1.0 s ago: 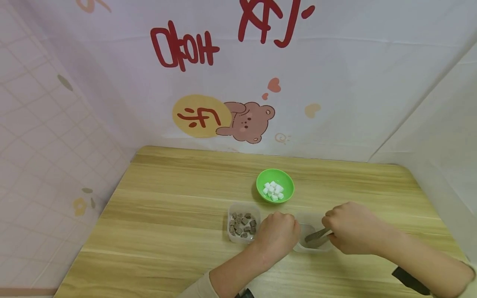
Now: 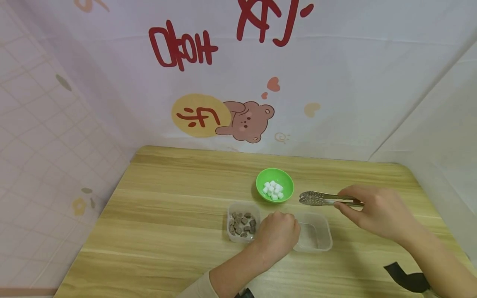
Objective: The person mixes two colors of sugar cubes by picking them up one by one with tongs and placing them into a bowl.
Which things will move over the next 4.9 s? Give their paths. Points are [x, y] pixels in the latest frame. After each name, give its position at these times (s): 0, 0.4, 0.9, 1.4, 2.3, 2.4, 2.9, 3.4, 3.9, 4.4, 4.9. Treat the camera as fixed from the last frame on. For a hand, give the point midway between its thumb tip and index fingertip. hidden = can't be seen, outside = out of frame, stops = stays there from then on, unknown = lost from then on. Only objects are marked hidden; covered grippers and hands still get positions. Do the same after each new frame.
metal tongs: [329, 199] [318, 181] [308, 176] [309, 173] [299, 185] [295, 188] [280, 202] [268, 208] [261, 214] [255, 213] [250, 213]
white sugar cube: [303, 199] [292, 176] hidden hidden hidden hidden hidden hidden hidden hidden hidden
left hand: [292, 230] [292, 230] [291, 226] [288, 218] [243, 191] [238, 192] [225, 204] [226, 216] [226, 220] [226, 223] [221, 223]
right hand: [341, 205] [326, 187] [316, 181] [317, 179] [306, 188] [302, 191] [285, 204] [273, 211] [267, 218] stops

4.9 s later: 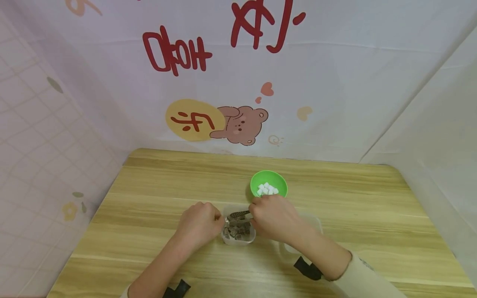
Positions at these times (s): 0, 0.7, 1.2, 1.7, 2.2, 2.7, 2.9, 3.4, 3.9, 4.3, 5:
metal tongs: [244, 217] [248, 217] [263, 199] [284, 183] [279, 190] [263, 207] [255, 215] [247, 221] [242, 222] [243, 223] [254, 211]
brown sugar cube: hidden hidden [239, 201] [259, 188] [261, 185] [263, 182] stops
right hand: [259, 220] [264, 220] [271, 203] [291, 187] [287, 195] [270, 211] [265, 218] [260, 226] [258, 227] [257, 226] [265, 214]

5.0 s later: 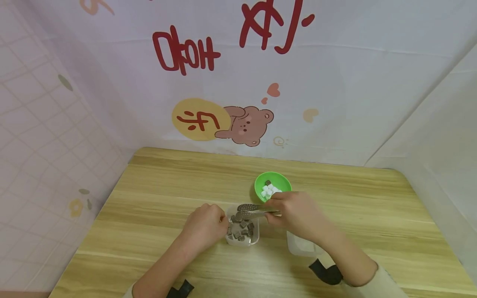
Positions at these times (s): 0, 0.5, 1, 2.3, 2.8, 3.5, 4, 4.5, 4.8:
metal tongs: [259, 211] [281, 189] [285, 187] [247, 217] [242, 215] [245, 222] [246, 220] [243, 215] [251, 210]
brown sugar cube: [236, 217] [257, 188] hidden hidden hidden hidden hidden hidden hidden
right hand: [270, 214] [288, 194] [292, 192] [261, 221] [256, 215] [261, 220] [262, 217] [258, 217] [265, 213]

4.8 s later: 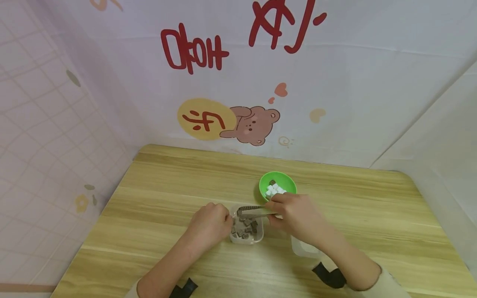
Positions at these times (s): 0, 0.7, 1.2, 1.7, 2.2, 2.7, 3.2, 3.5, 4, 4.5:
metal tongs: [259, 212] [297, 186] [290, 197] [268, 213] [255, 220] [253, 220] [251, 220] [250, 221] [270, 205] [295, 185]
brown sugar cube: [240, 213] [273, 189] [273, 189] [273, 189] [273, 189] [273, 189] [273, 189] [273, 189] [273, 189] hidden
brown sugar cube: hidden hidden hidden hidden hidden hidden hidden hidden [247, 206] [273, 187]
right hand: [273, 215] [307, 191] [297, 202] [277, 215] [268, 224] [266, 223] [267, 222] [266, 221] [280, 209] [307, 191]

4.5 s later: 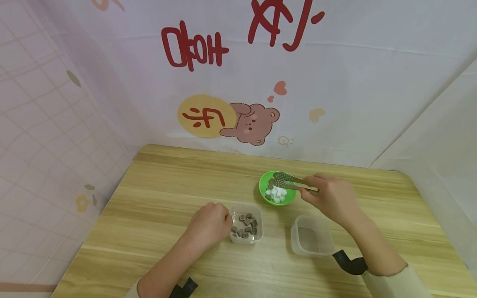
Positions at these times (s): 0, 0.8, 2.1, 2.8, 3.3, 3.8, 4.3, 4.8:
metal tongs: [293, 182] [284, 199] [249, 223] [259, 211] [292, 186] [306, 180] [292, 190] [271, 209]
brown sugar cube: hidden hidden hidden [240, 215] [269, 185] hidden hidden hidden
right hand: [304, 189] [292, 203] [262, 226] [271, 217] [301, 193] [314, 187] [302, 196] [279, 212]

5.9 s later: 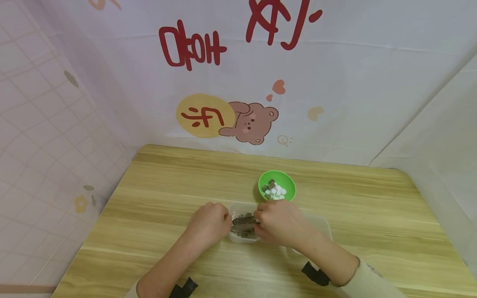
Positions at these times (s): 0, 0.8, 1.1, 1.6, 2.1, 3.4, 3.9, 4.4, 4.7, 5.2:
metal tongs: [249, 223] [252, 217] [266, 205] [298, 180] [297, 183] [257, 218] [251, 222] [248, 224] [250, 223] [269, 202]
brown sugar cube: hidden [236, 220] [243, 209] [272, 183] hidden hidden hidden hidden hidden hidden
right hand: [263, 227] [267, 220] [278, 209] [307, 186] [309, 188] [268, 220] [266, 225] [264, 226] [263, 224] [279, 205]

